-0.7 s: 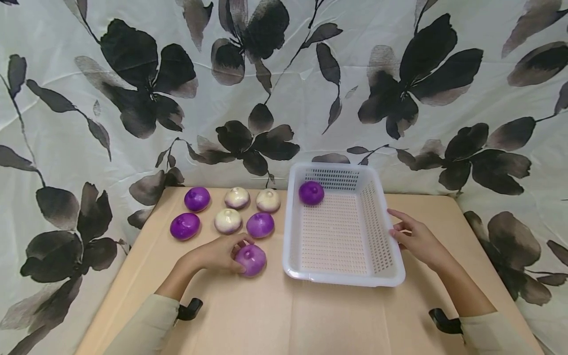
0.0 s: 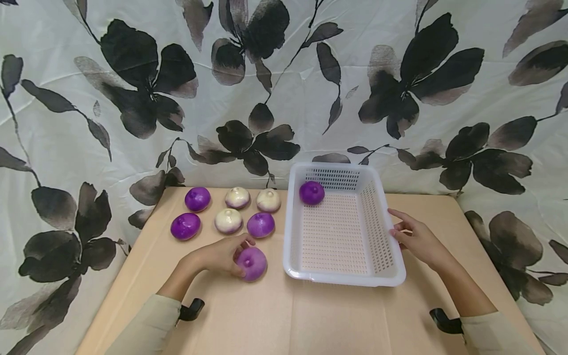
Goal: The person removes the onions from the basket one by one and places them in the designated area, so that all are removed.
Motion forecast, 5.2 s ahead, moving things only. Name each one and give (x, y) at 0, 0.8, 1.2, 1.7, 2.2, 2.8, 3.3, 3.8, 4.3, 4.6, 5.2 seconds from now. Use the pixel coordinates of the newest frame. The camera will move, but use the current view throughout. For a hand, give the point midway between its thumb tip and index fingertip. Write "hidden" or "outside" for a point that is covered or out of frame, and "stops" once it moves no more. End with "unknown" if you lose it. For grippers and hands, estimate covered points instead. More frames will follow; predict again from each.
dark purple onion: (311, 193) (311, 193) (311, 193) (311, 193) (311, 193) (312, 193) (313, 193) (311, 193) (309, 192) (310, 190) (323, 176)
left hand: (247, 263) (248, 243) (278, 209) (307, 188) (318, 182) (320, 186) (323, 192) (324, 188) (322, 185) (323, 185) (334, 177)

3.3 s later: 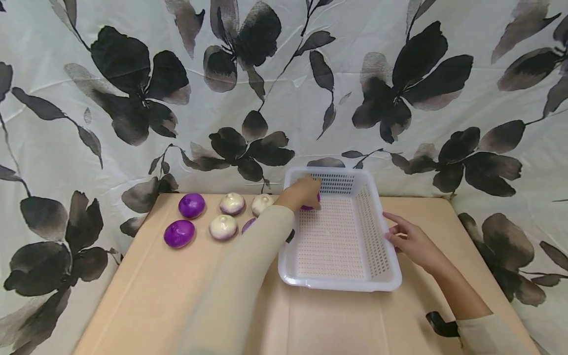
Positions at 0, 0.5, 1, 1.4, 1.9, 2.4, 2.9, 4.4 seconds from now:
dark purple onion: (309, 198) (306, 198) (304, 197) (305, 195) (318, 181) (321, 178) (302, 182) (213, 237)
left hand: (319, 197) (320, 193) (317, 190) (319, 190) (329, 181) (328, 178) (311, 182) (218, 237)

